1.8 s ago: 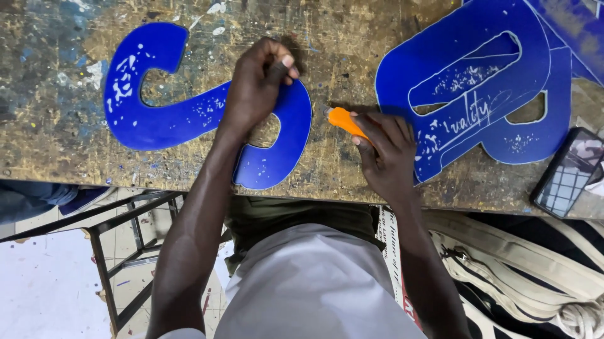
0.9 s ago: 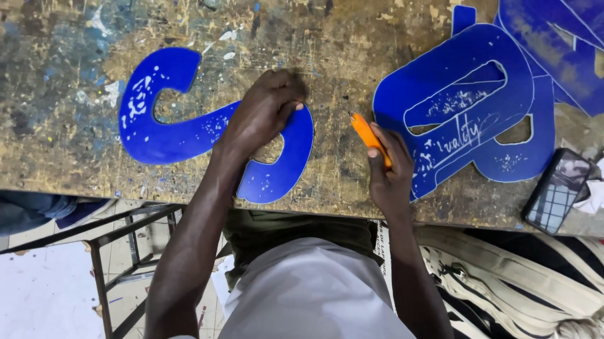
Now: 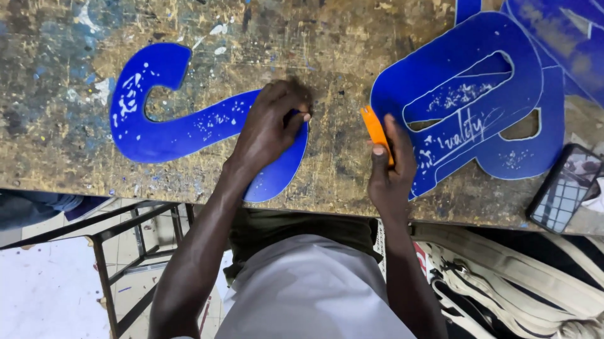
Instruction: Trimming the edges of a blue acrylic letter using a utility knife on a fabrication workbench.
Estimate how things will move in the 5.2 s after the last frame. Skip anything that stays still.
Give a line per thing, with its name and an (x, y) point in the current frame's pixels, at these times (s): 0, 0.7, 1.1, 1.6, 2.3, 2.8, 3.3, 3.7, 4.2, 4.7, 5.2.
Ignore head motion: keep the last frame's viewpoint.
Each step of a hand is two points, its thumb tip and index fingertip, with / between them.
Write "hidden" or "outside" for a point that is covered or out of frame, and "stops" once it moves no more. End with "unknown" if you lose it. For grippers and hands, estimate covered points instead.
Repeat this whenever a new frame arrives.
blue acrylic letter S: (210, 125) (218, 106) (215, 112) (218, 126) (219, 125) (219, 125) (219, 126) (219, 126) (215, 125) (206, 136) (205, 134)
orange utility knife: (376, 132) (331, 131) (331, 131) (330, 127) (328, 127) (328, 126) (328, 127) (338, 124) (356, 134) (359, 142) (345, 157)
left hand: (314, 115)/(309, 111) (295, 65)/(305, 69) (309, 99)/(309, 81) (303, 91)/(302, 79) (302, 91)/(302, 79) (303, 90)/(301, 77) (303, 91)/(300, 76) (303, 90)/(304, 75) (303, 103)/(306, 89) (284, 154)/(310, 139) (286, 135)/(302, 126)
right hand: (381, 146)/(391, 117) (333, 148)/(335, 117) (326, 155)/(340, 113) (330, 149)/(333, 114) (329, 148)/(332, 112) (334, 155)/(330, 115) (336, 157)/(329, 117) (340, 149)/(342, 113) (352, 157)/(364, 123) (354, 161)/(362, 131) (348, 170)/(348, 143)

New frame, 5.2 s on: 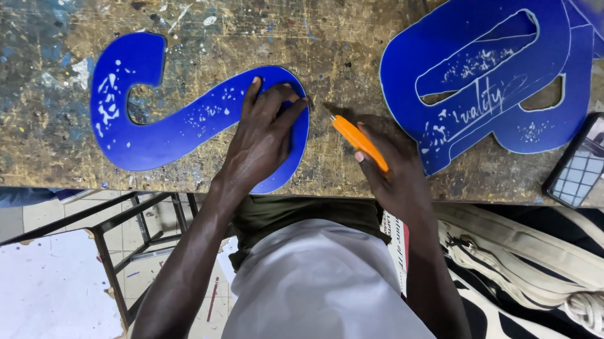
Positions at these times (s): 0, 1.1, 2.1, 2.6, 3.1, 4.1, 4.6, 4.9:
blue acrylic letter S: (201, 119) (199, 118) (197, 118) (197, 118) (199, 120) (202, 123) (194, 126) (220, 121)
orange utility knife: (356, 138) (348, 139) (347, 138) (348, 137) (360, 133) (401, 129) (387, 133) (363, 139)
left hand: (290, 116)/(307, 105) (287, 116)/(305, 105) (288, 116)/(304, 107) (288, 115)/(305, 105) (304, 126)/(303, 118) (308, 56)/outside (290, 125)/(272, 88) (297, 167)/(304, 123)
right hand: (359, 152)/(358, 123) (352, 151)/(349, 121) (351, 151)/(348, 121) (353, 150)/(350, 122) (366, 148)/(364, 123) (402, 149)/(409, 119) (386, 147)/(392, 123) (363, 152)/(362, 123)

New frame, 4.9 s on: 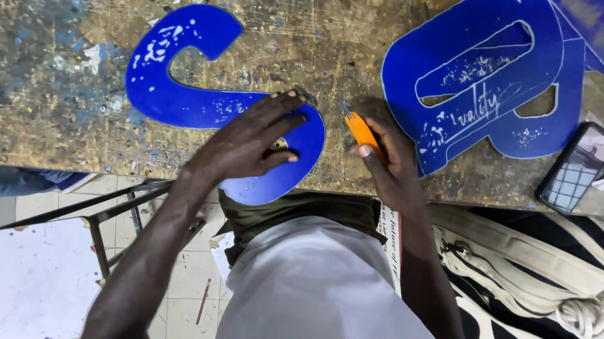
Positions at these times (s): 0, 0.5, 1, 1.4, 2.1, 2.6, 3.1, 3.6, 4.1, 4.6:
blue acrylic letter S: (226, 109) (246, 94) (226, 57) stops
orange utility knife: (363, 135) (371, 127) (357, 147) (352, 147) (350, 147) (350, 147) (349, 147) (347, 148) (345, 145) (336, 129)
left hand: (298, 159)/(307, 117) (342, 145)/(321, 94) (286, 139)/(294, 106) (286, 138)/(296, 113) (286, 137)/(295, 114) (286, 137)/(291, 104) (288, 138)/(291, 106) (287, 139)/(294, 115) (281, 141)/(301, 127) (283, 141)/(303, 113)
right hand: (363, 146)/(364, 120) (364, 134)/(362, 102) (346, 157)/(325, 139) (338, 157)/(311, 139) (339, 161)/(313, 135) (339, 159)/(312, 134) (339, 161)/(314, 132) (333, 157)/(313, 131) (336, 160)/(313, 130) (335, 143)/(314, 120)

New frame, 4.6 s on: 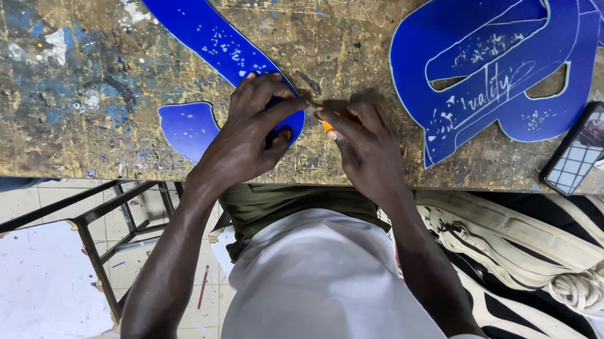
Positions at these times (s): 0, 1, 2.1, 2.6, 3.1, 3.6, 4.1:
orange utility knife: (343, 121) (365, 118) (343, 129) (339, 131) (340, 132) (341, 131) (337, 125)
left hand: (286, 136)/(308, 105) (314, 72)/(323, 77) (272, 114)/(268, 108) (270, 122)/(272, 120) (268, 125)/(274, 126) (268, 133)/(281, 135) (264, 134)/(281, 127)
right hand: (342, 135)/(320, 111) (370, 122)/(350, 101) (327, 141)/(304, 135) (322, 142)/(301, 139) (320, 140)/(300, 135) (326, 140)/(299, 135) (320, 132)/(298, 124)

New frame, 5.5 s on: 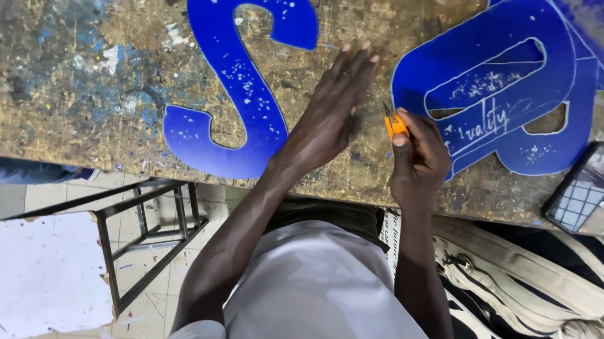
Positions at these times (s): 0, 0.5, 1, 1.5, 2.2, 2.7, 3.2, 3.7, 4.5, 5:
blue acrylic letter S: (240, 77) (240, 77) (238, 81) (228, 101) (220, 99) (222, 107) (228, 98) (224, 88) (223, 77) (223, 75)
orange utility knife: (396, 128) (397, 129) (403, 128) (369, 116) (370, 98) (336, 87) (416, 53) (368, 106) (337, 123) (336, 122)
left hand: (353, 107)/(373, 60) (358, 96)/(368, 87) (278, 93)/(252, 58) (256, 127)/(260, 90) (282, 123)/(281, 95) (313, 135)/(298, 81) (310, 142)/(303, 87) (297, 127)/(283, 76) (297, 110)/(297, 83) (297, 108)/(297, 85)
right hand: (399, 134)/(402, 115) (394, 136)/(404, 108) (395, 144)/(404, 120) (357, 137)/(360, 108) (361, 108)/(359, 89) (336, 108)/(344, 87) (390, 69)/(409, 55) (367, 117)/(374, 86) (346, 131)/(340, 105) (345, 131)/(340, 108)

